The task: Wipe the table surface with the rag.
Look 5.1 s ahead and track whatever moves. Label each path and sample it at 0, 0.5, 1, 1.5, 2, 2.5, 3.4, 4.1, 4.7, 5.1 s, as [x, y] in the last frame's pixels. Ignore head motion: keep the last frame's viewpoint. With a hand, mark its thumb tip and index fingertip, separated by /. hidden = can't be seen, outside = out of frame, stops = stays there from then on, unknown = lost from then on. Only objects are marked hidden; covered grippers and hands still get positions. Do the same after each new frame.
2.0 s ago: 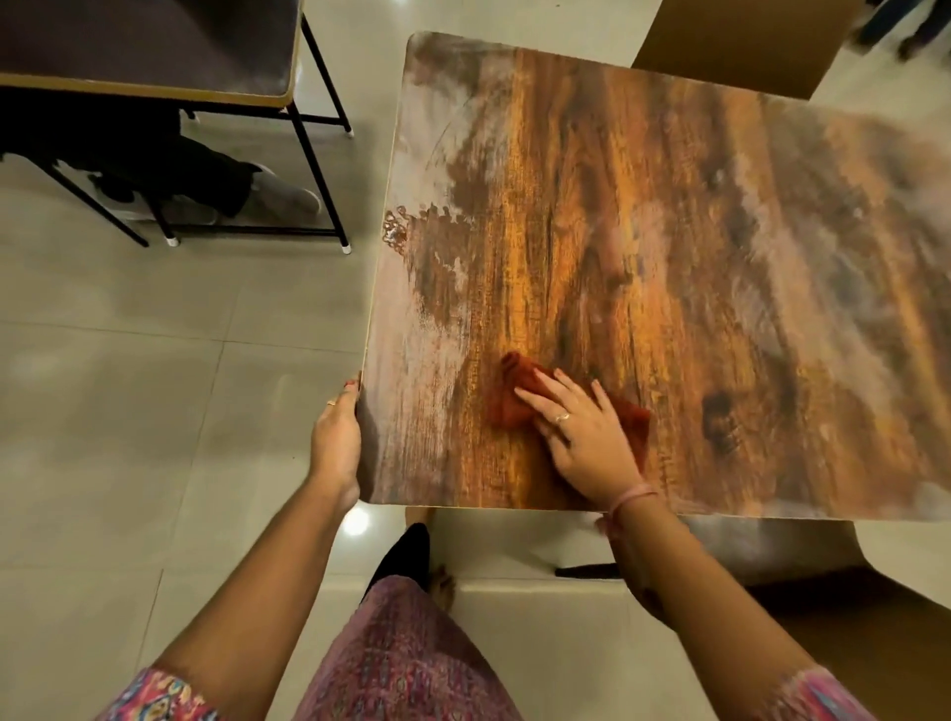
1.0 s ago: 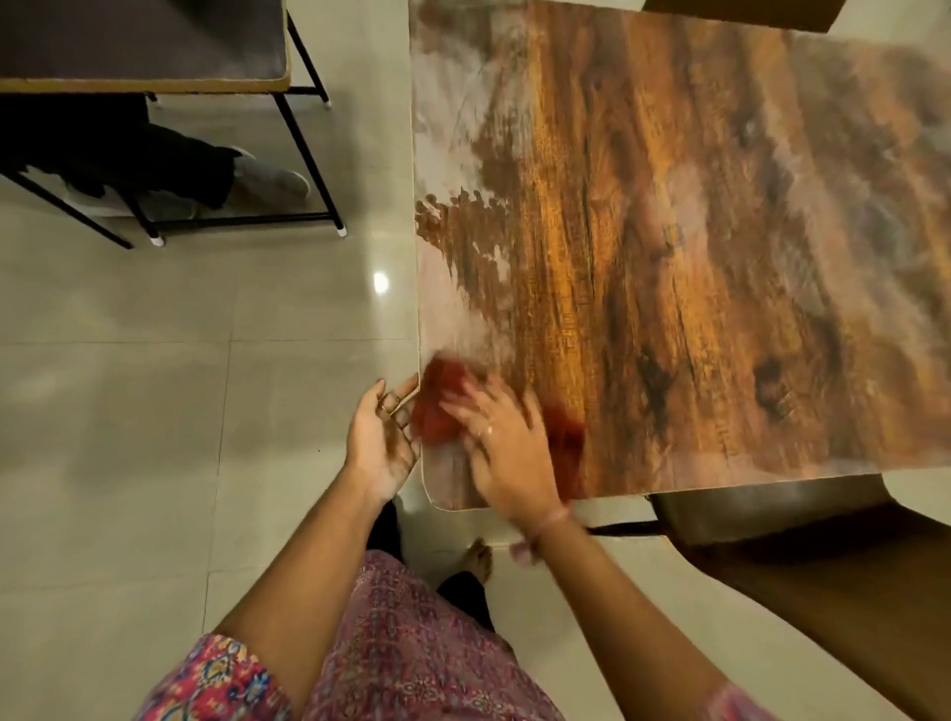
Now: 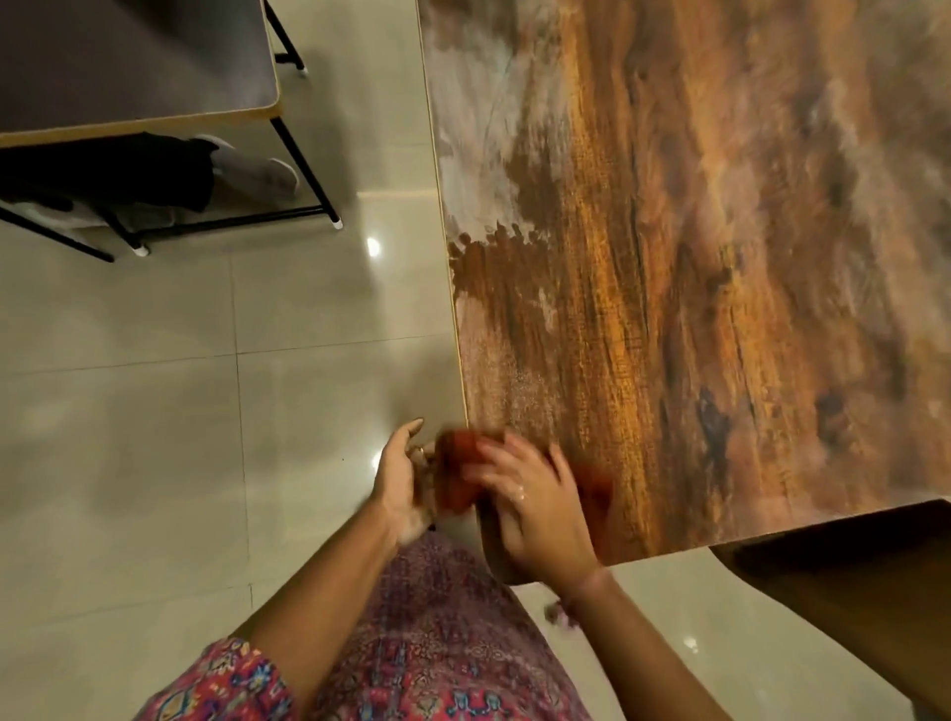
dark red rag: [523, 485] [506, 389] [587, 332] [541, 528] [542, 432] [494, 206] [497, 207] [507, 244] [539, 183] [603, 171]
left hand: [421, 420]/[466, 442] [426, 401]/[472, 424] [462, 368]/[487, 386] [464, 372]/[475, 390] [455, 356]/[469, 366] [411, 227]/[450, 248] [412, 202]/[441, 209] [429, 214]/[460, 218] [403, 159]/[422, 155] [493, 163]/[501, 177]
right hand: [499, 497]/[464, 470] [469, 394]/[457, 358] [553, 329]/[540, 294] [504, 552]/[483, 508] [502, 444]/[486, 403] [460, 211]/[442, 179] [468, 210]/[446, 179] [482, 252]/[453, 225] [497, 194]/[488, 148] [569, 152]/[564, 125]

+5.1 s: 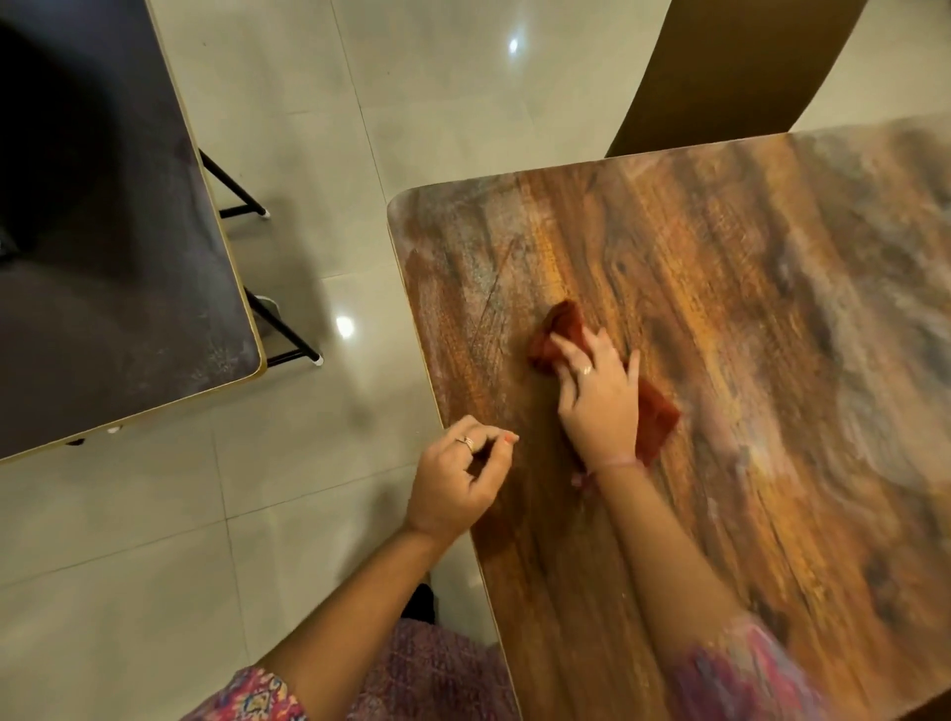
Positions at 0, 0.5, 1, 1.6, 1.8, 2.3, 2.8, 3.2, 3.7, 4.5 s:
dark red rag: [605, 384] [634, 509] [516, 388] [579, 372] [607, 290] [474, 322] [488, 332] [452, 233] [513, 297] [508, 242]
left hand: [503, 433]/[511, 436] [542, 461]/[529, 484] [546, 470]/[528, 492] [543, 466]/[520, 494] [543, 465]/[526, 493] [544, 467]/[525, 494] [547, 472]/[529, 493] [547, 474]/[522, 492] [549, 471]/[528, 493] [548, 471]/[533, 490]
right hand: [567, 367]/[556, 338] [607, 519]/[567, 475] [468, 405]/[449, 392] [542, 375]/[516, 342] [571, 258]/[589, 221] [436, 340]/[409, 305] [437, 346]/[416, 308] [401, 224]/[387, 188] [471, 302]/[450, 267] [449, 230]/[442, 205]

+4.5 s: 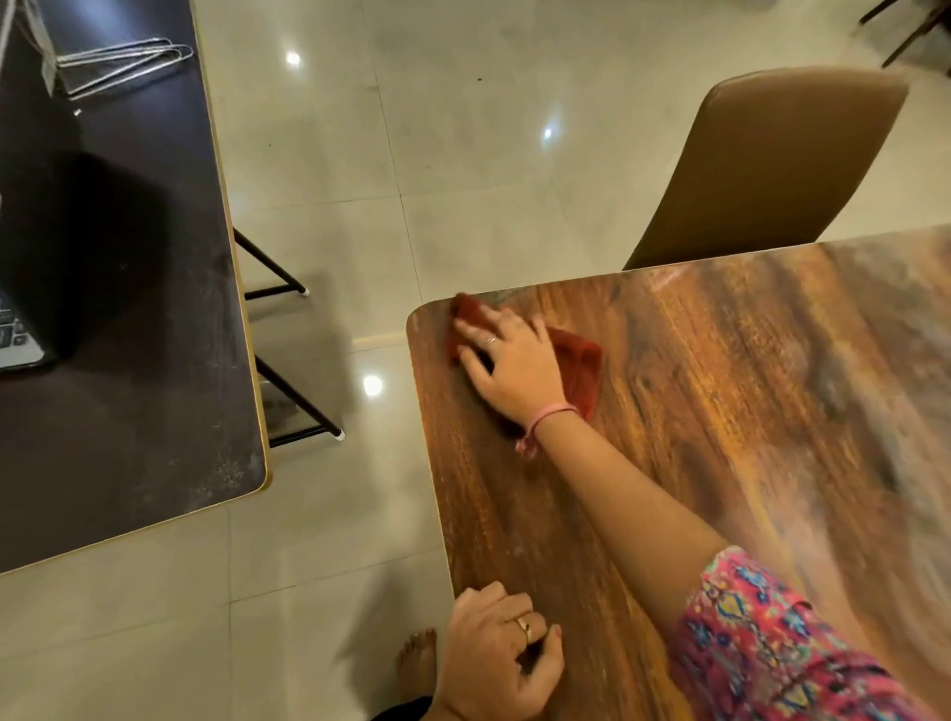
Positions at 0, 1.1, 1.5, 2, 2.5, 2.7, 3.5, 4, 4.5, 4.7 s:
dark red rag: [525, 358] [558, 433] [586, 440] [525, 551] [474, 356] [505, 527] outside outside outside outside
left hand: [561, 626]/[543, 648] [558, 622]/[538, 651] [556, 627]/[531, 655] [397, 587]/[414, 608] [393, 620]/[410, 633] [400, 633]/[419, 635] outside outside outside outside
right hand: [464, 347]/[460, 320] [511, 446]/[484, 418] [533, 421]/[524, 388] [466, 559]/[447, 524] [423, 353]/[412, 327] [451, 533]/[433, 497] outside outside outside outside

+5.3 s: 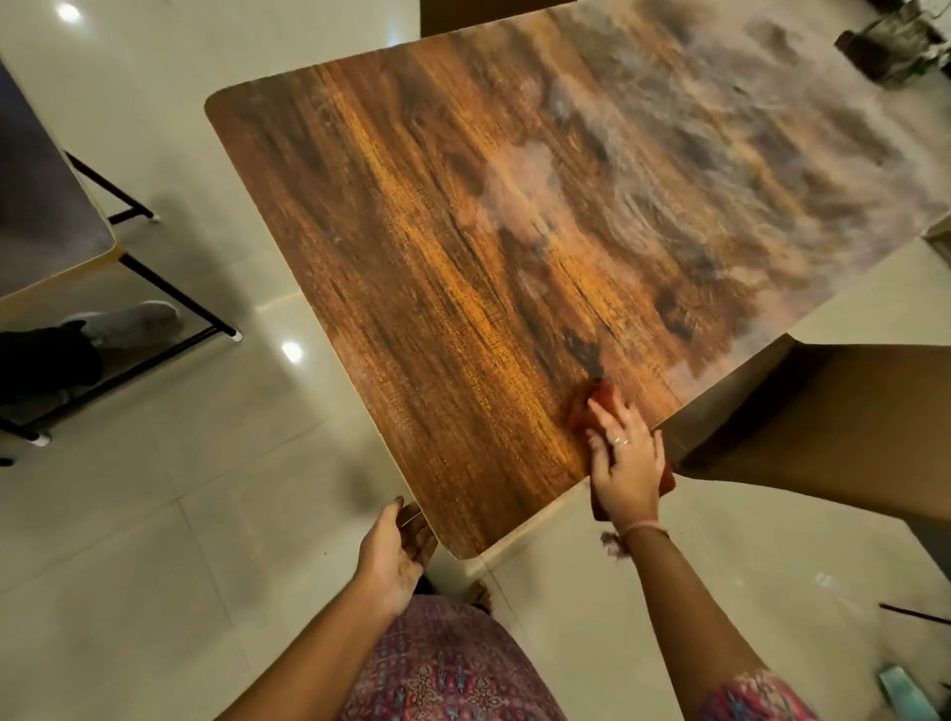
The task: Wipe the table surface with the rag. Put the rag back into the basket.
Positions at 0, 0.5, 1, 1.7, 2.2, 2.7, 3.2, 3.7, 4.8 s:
dark red rag: [621, 450] [474, 575] outside outside outside outside outside outside outside
left hand: [404, 504]/[428, 505] [418, 538]/[451, 545] [648, 649]/[666, 672] outside outside outside outside outside outside
right hand: [598, 434]/[591, 403] [449, 577]/[427, 540] [775, 684]/[688, 639] outside outside outside outside outside outside

